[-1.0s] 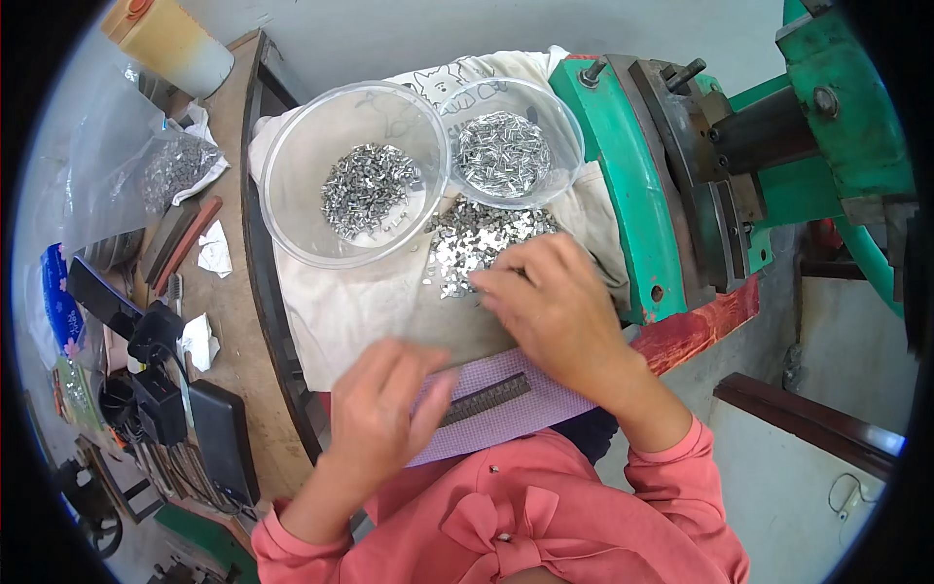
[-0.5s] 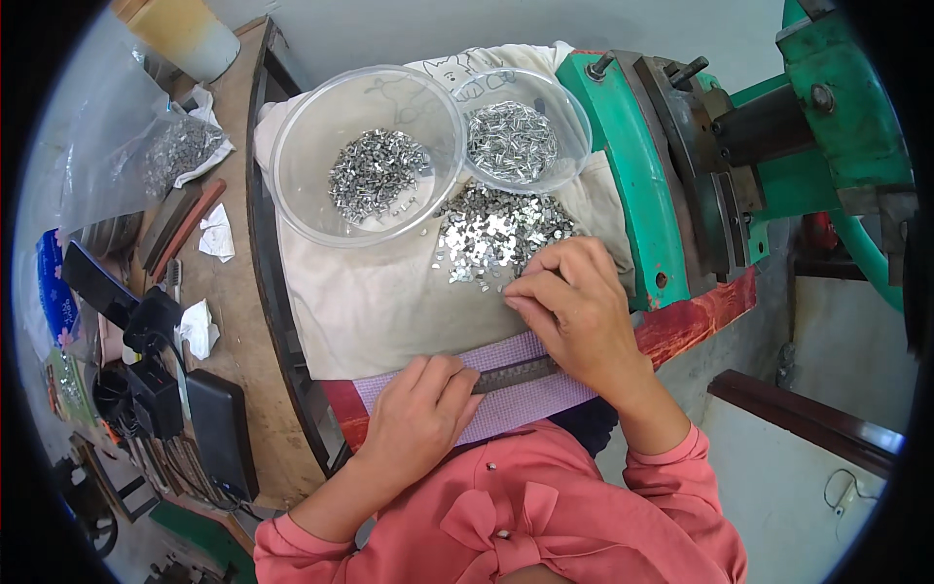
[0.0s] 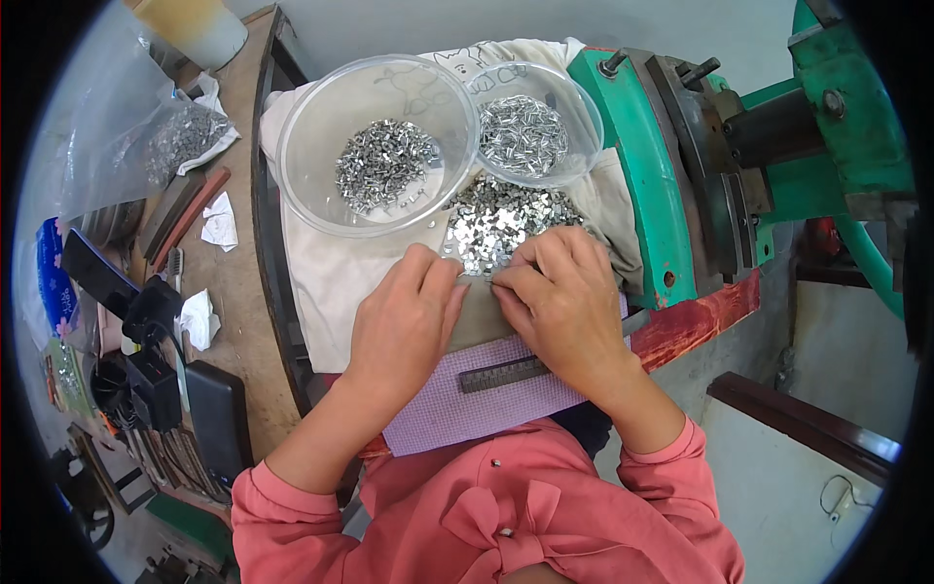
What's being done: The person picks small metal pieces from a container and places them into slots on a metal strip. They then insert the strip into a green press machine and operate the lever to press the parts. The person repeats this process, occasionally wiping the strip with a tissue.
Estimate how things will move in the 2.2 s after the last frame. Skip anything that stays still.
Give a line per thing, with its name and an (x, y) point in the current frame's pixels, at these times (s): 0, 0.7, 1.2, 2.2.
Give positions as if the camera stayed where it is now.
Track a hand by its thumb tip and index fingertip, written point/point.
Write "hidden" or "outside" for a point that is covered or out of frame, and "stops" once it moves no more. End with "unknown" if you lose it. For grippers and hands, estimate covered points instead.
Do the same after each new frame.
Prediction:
small silver metal piece: (492, 277) (509, 368) (495, 377) (495, 377)
small silver metal piece: (463, 279) (468, 340) (472, 386) hidden
left hand: (453, 291)/(451, 274) (444, 305)/(445, 296) (469, 402)/(465, 380) (469, 398)/(462, 378)
right hand: (503, 295)/(509, 281) (520, 368)/(522, 356) (533, 327)/(537, 316) (521, 357)/(528, 345)

